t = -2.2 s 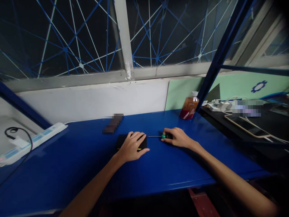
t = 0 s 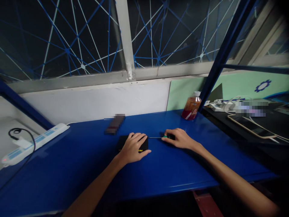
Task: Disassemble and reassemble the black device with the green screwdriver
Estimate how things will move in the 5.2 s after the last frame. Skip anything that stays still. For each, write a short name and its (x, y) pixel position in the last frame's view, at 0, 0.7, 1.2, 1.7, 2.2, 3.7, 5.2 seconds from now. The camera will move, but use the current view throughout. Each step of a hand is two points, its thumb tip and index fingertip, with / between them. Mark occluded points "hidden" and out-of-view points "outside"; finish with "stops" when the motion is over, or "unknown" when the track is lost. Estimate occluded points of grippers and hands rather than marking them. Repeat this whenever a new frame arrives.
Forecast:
green and black screwdriver: (165, 138) (165, 138) (165, 138) (164, 137) (165, 138) (170, 131) (166, 143)
left hand: (151, 151)/(150, 137) (150, 151)/(149, 137) (150, 151)/(149, 137) (150, 151)/(149, 137) (150, 151)/(149, 137) (153, 153)/(157, 136) (149, 149)/(148, 136)
right hand: (163, 139)/(166, 138) (163, 141)/(166, 138) (163, 140)/(168, 139) (164, 138)/(166, 138) (164, 141)/(166, 138) (169, 133)/(172, 133) (164, 145)/(171, 148)

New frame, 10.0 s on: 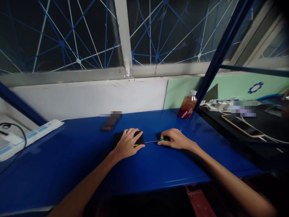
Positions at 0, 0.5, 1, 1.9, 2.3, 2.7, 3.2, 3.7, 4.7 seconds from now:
right hand: (159, 143)/(163, 141) (160, 138)/(163, 141) (159, 141)/(167, 147) (160, 146)/(164, 142) (159, 139)/(162, 141) stops

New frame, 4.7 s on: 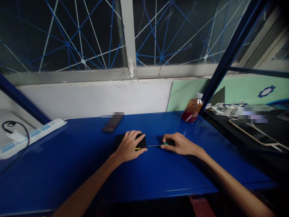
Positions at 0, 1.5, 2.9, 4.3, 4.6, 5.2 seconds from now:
green and black screwdriver: (165, 144) (166, 143) (177, 129) (172, 130) stops
left hand: (146, 149)/(147, 136) (148, 145)/(150, 145) (156, 133)/(159, 132) (144, 141)/(144, 133) (139, 136)/(136, 130) (125, 139)/(145, 134)
right hand: (163, 147)/(165, 145) (164, 148)/(168, 144) (174, 131)/(179, 134) (169, 131)/(175, 134) stops

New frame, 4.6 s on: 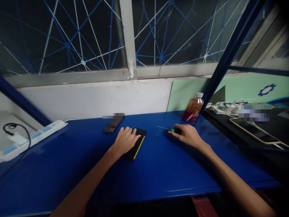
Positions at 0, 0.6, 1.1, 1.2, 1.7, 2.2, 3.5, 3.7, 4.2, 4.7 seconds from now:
green and black screwdriver: (173, 130) (172, 131) (171, 131) (170, 133) (168, 139) stops
left hand: (140, 136)/(137, 130) (126, 139)/(146, 134) (126, 147)/(135, 134) (128, 150)/(132, 137) (145, 159)/(146, 136) (149, 157)/(150, 138) stops
right hand: (170, 131)/(176, 134) (169, 132)/(176, 135) (169, 133)/(175, 136) (168, 135)/(174, 137) (166, 140)/(172, 144) (166, 141)/(171, 144) (165, 141)/(174, 147) (165, 141)/(174, 147) (165, 141)/(173, 147) (165, 139)/(171, 144)

